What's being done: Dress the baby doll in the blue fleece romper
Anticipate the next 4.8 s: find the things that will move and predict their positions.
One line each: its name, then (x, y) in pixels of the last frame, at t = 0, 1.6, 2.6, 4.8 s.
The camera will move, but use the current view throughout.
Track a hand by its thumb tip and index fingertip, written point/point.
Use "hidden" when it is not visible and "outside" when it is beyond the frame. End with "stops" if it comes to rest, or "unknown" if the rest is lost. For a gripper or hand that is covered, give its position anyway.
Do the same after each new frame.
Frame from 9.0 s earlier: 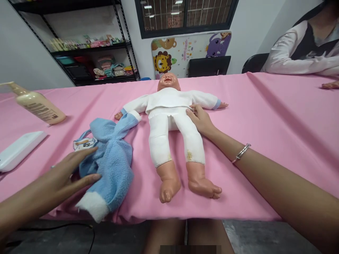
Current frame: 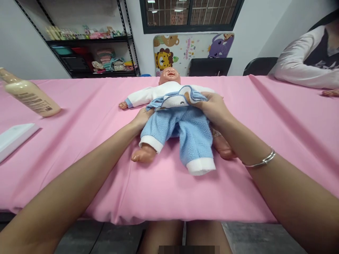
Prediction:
blue fleece romper: (179, 127) (181, 147) (179, 132) (176, 125)
right hand: (184, 101)/(186, 103) (188, 91)/(189, 82) (188, 116)/(187, 113) (188, 108)/(189, 110)

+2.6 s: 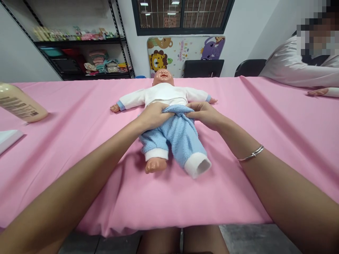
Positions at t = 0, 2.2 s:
blue fleece romper: (174, 134) (171, 128)
left hand: (174, 113)/(175, 119) (159, 101)/(159, 99)
right hand: (182, 118)/(182, 115) (182, 110)/(184, 112)

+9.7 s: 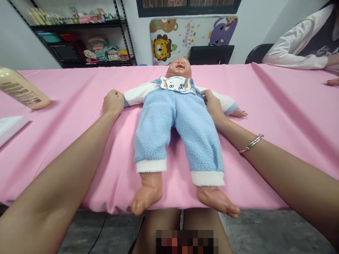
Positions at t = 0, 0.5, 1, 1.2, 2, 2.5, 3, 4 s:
baby doll with white cloth body: (175, 111) (175, 113) (176, 113) (176, 113) (176, 113) (176, 113) (175, 113) (171, 119)
blue fleece romper: (177, 121) (177, 122) (177, 122) (177, 122) (177, 122) (177, 122) (177, 122) (173, 128)
left hand: (118, 95)/(121, 95) (118, 96)/(120, 96) (118, 96)/(121, 97) (118, 96)/(122, 97) (118, 96)/(121, 98) (155, 86)/(151, 99) (154, 89)/(149, 100) (155, 87)/(149, 78)

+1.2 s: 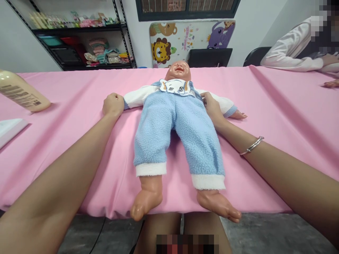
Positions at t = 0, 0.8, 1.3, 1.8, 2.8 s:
baby doll with white cloth body: (176, 115) (176, 115) (176, 115) (175, 115) (171, 121)
blue fleece romper: (177, 124) (177, 124) (177, 124) (177, 124) (173, 130)
left hand: (118, 98)/(122, 100) (118, 99)/(122, 100) (155, 88)/(151, 101) (154, 92)/(149, 102) (155, 89)/(149, 80)

